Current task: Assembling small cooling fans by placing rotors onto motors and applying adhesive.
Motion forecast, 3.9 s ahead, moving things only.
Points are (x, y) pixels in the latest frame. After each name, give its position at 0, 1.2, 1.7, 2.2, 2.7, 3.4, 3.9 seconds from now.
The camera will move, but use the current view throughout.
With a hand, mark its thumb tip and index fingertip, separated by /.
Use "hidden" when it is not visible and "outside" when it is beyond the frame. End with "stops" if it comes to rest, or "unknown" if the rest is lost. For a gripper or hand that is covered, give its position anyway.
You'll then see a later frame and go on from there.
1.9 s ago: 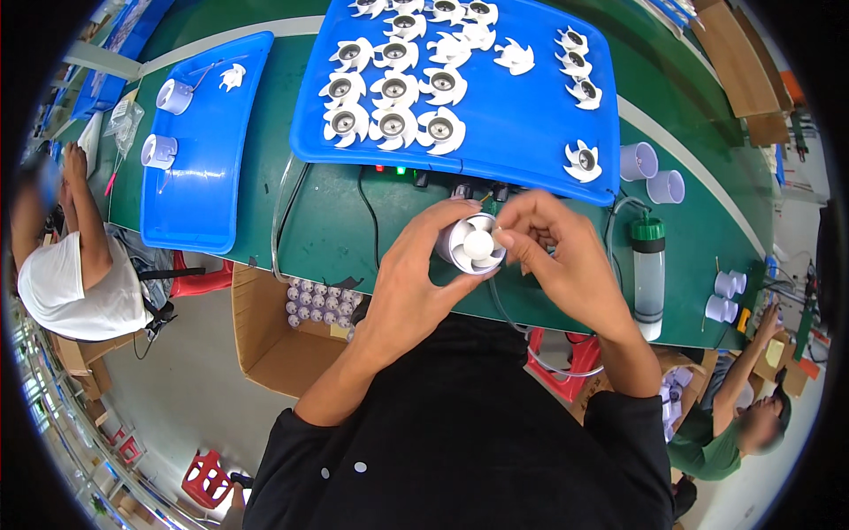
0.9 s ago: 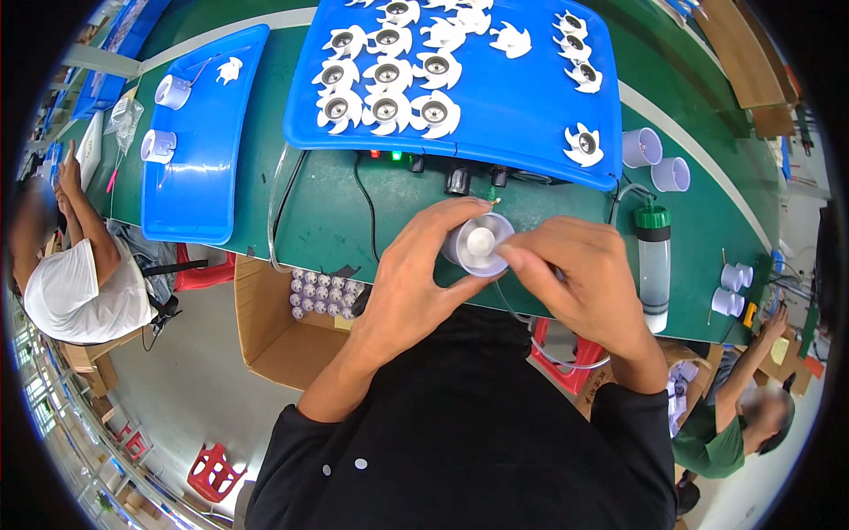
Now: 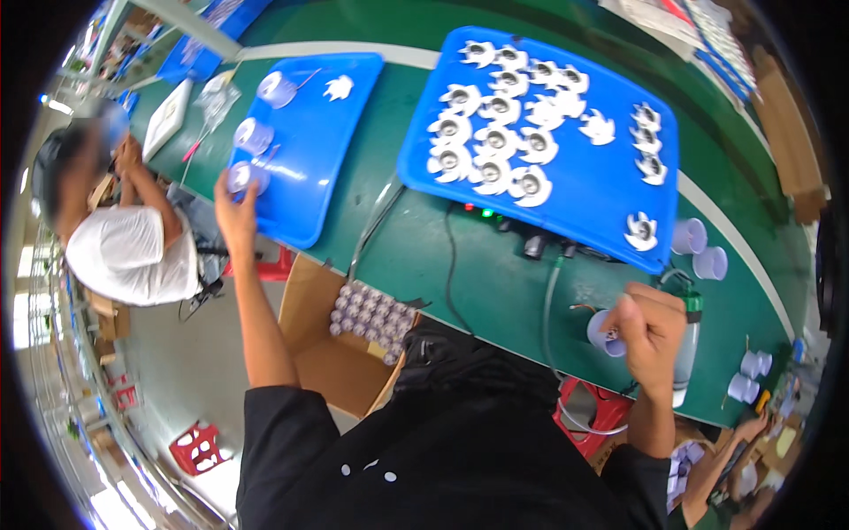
lavender fan housing with motor: (247, 179) (274, 167) (274, 167) hidden hidden hidden hidden
lavender fan housing with motor: (606, 333) (602, 353) (550, 294) (558, 309) (508, 296) (251, 168) (251, 168)
white fan rotor: (239, 176) (262, 165) (262, 165) hidden hidden hidden hidden
white fan rotor: (537, 144) (570, 167) (572, 305) (556, 309) (509, 296) (245, 166) hidden
left hand: (254, 183)/(228, 169) (591, 371)/(612, 327) (551, 325)/(555, 269) (551, 334)/(560, 280) (519, 322)/(509, 258) (328, 125)/(303, 102) (334, 78)/(327, 68)
right hand: (614, 301)/(609, 329) (580, 210)/(581, 203) (592, 307)/(592, 301) (567, 317)/(572, 321) (608, 330)/(603, 356) (589, 323)/(580, 348) (607, 338)/(591, 362)

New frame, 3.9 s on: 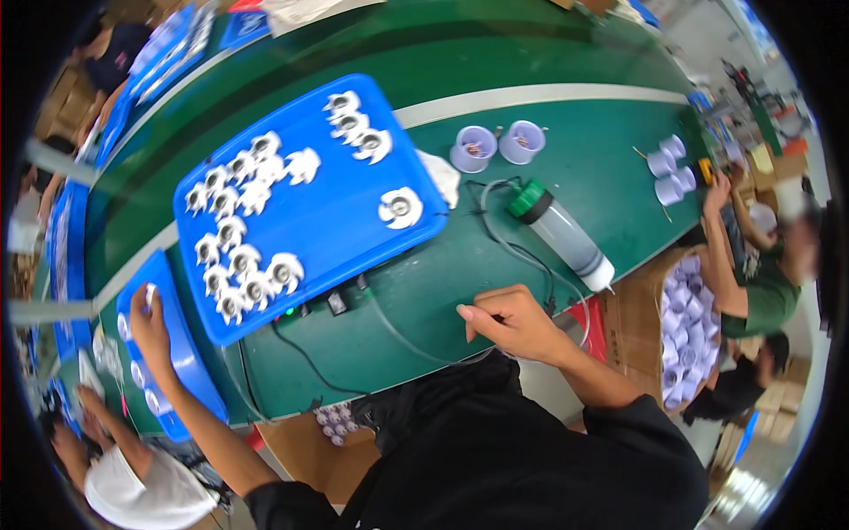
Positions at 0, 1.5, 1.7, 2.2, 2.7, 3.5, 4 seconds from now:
lavender fan housing with motor: hidden (666, 194) (666, 194) (666, 194) (680, 191) (568, 292) (434, 331)
lavender fan housing with motor: hidden hidden hidden hidden hidden (594, 281) (475, 316)
lavender fan housing with motor: hidden hidden hidden hidden hidden (565, 237) (431, 285)
white fan rotor: (150, 294) (308, 234) stops
left hand: (152, 291)/(145, 285) (397, 377)/(397, 363) (396, 369)/(396, 357) (406, 362)/(409, 354) (431, 358)/(435, 348) (441, 367)/(424, 339) (454, 347)/(406, 292)
right hand: (461, 313)/(475, 335) (681, 197)/(681, 198) (687, 192)/(701, 188) (671, 190)/(679, 175) (682, 182)/(686, 183) (588, 271)/(585, 251) (539, 241)/(552, 210)

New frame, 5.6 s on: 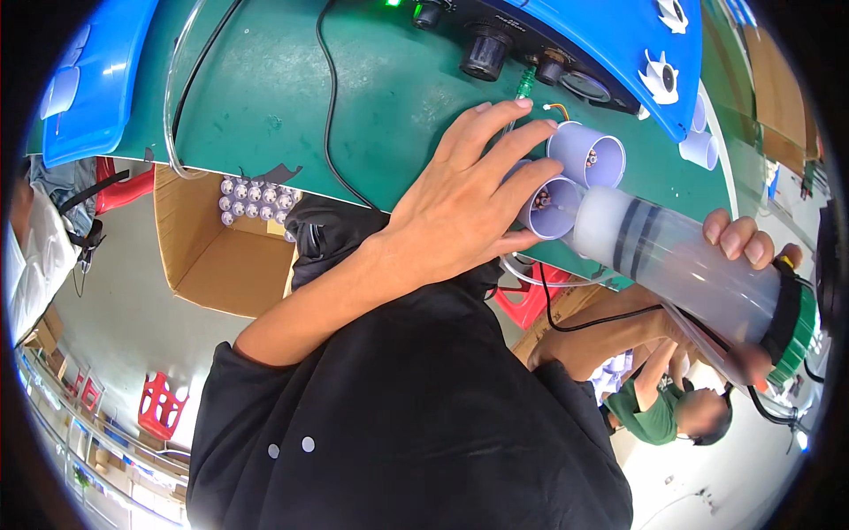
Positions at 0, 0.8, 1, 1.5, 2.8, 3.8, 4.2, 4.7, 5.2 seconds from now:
lavender fan housing with motor: hidden hidden (546, 204) hidden (536, 199) (539, 200) (535, 200) (529, 190) (529, 190)
glue syringe with green cap: (690, 269) (682, 269) (682, 270) (677, 287) (714, 260) (712, 243) (707, 244) (695, 294) (682, 292)
right hand: (711, 416)/(797, 252) (719, 423)/(786, 261) (727, 424)/(785, 251) (714, 432)/(779, 284) (752, 389)/(796, 269) (770, 339)/(791, 215) (776, 345)/(788, 239) (738, 404)/(772, 297) (705, 406)/(760, 283)

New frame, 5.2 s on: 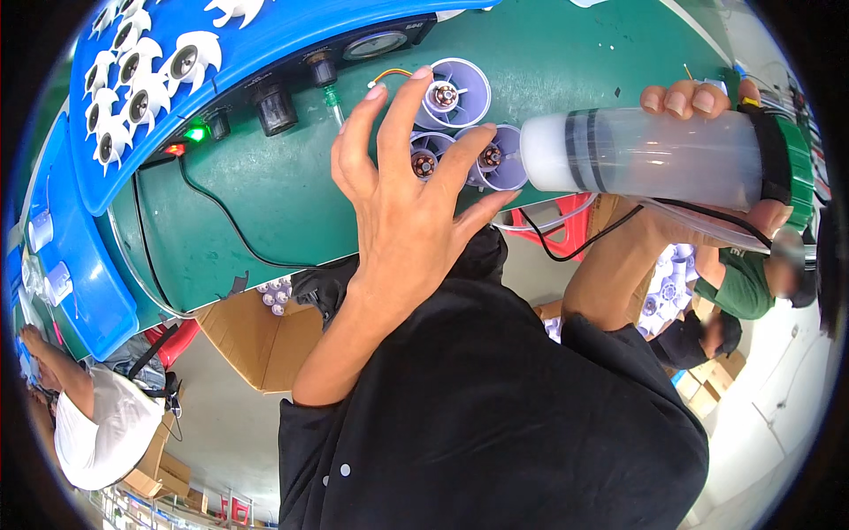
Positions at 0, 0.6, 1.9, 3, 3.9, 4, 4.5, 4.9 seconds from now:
lavender fan housing with motor: (427, 160) (427, 160) (374, 158) (339, 220) (360, 197) (342, 191) (315, 164) (335, 171)
white fan rotor: hidden hidden outside outside outside (323, 2) (293, 174) (305, 186)
glue syringe with green cap: (663, 156) (661, 162) (608, 120) (636, 104) stops
left hand: (484, 195)/(482, 142) (482, 194)/(481, 140) (384, 166)/(347, 124) (389, 225)/(306, 185) (409, 214)/(342, 151) (392, 205)/(316, 139) (362, 180)/(288, 116) (364, 196)/(316, 120)
right hand: (769, 282)/(748, 85) (770, 283)/(738, 103) (552, 82)/(599, 67) (601, 18)/outside (411, 23)/(377, 8) (409, 40)/(379, 29) (325, 126)/(327, 78) (353, 184)/(342, 159)

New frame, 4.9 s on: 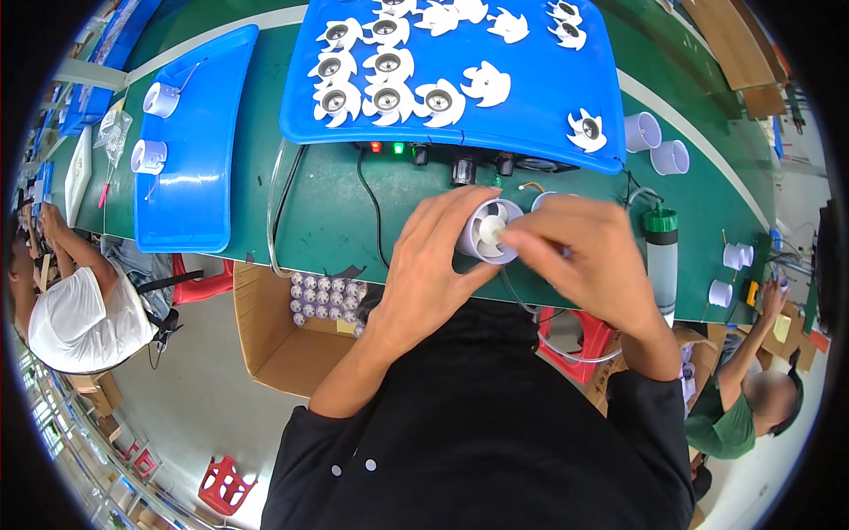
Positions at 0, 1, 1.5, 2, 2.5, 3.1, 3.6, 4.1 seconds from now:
lavender fan housing with motor: (492, 231) (361, 212) (143, 202) (143, 199) (143, 199) hidden hidden hidden
white fan rotor: (487, 83) (487, 83) (487, 83) (484, 84) (483, 85) (619, 37) outside hidden
white fan rotor: (494, 231) (349, 213) (133, 204) (135, 200) hidden hidden hidden hidden
left hand: (488, 255)/(494, 194) (415, 232)/(352, 170) (152, 202)/(120, 204) (544, 298)/(552, 259) (565, 299)/(573, 243) (469, 268)/(476, 256) (471, 251)/(473, 238) (484, 251)/(482, 236)
right hand: (512, 243)/(508, 226) (550, 249)/(564, 260) (554, 239)/(564, 245) (502, 98)/(498, 91) (494, 113)/(488, 61) (617, 74)/(625, 15) outside outside

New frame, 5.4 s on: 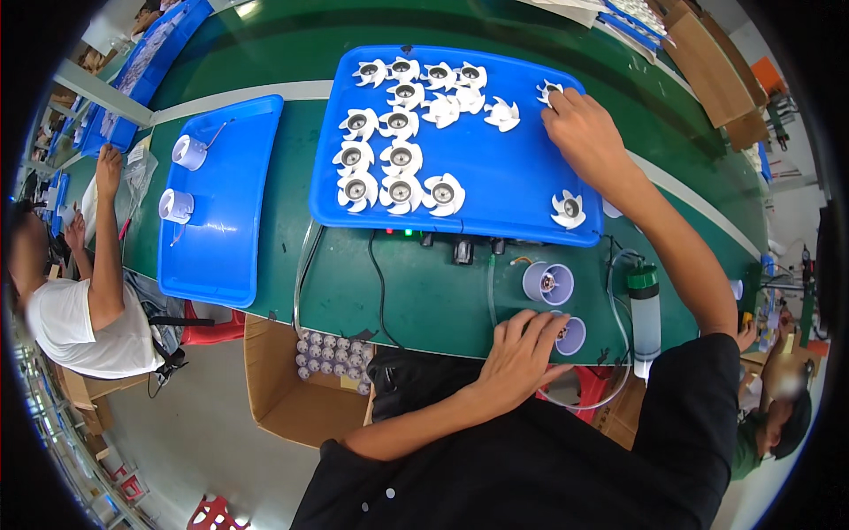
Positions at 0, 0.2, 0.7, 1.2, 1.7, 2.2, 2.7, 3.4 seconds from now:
lavender fan housing with motor: (568, 335) (564, 332) (499, 336) (483, 307) (491, 316) (487, 321) (495, 323) (434, 314)
white fan rotor: hidden hidden (552, 191) (495, 306) (490, 313) (486, 320) (491, 321) (430, 314)
left hand: (565, 366)/(563, 318) (554, 355)/(559, 310) (503, 356)/(494, 304) (493, 324)/(484, 274) (486, 334)/(493, 287) (487, 338)/(489, 290) (488, 341)/(494, 292) (449, 328)/(434, 279)
right hand: (556, 128)/(554, 121) (551, 122)/(551, 115) (566, 222)/(559, 212) (517, 296)/(517, 293) (511, 331)/(515, 331) (497, 327)/(503, 311) (504, 330)/(525, 341) (528, 324)/(557, 340)

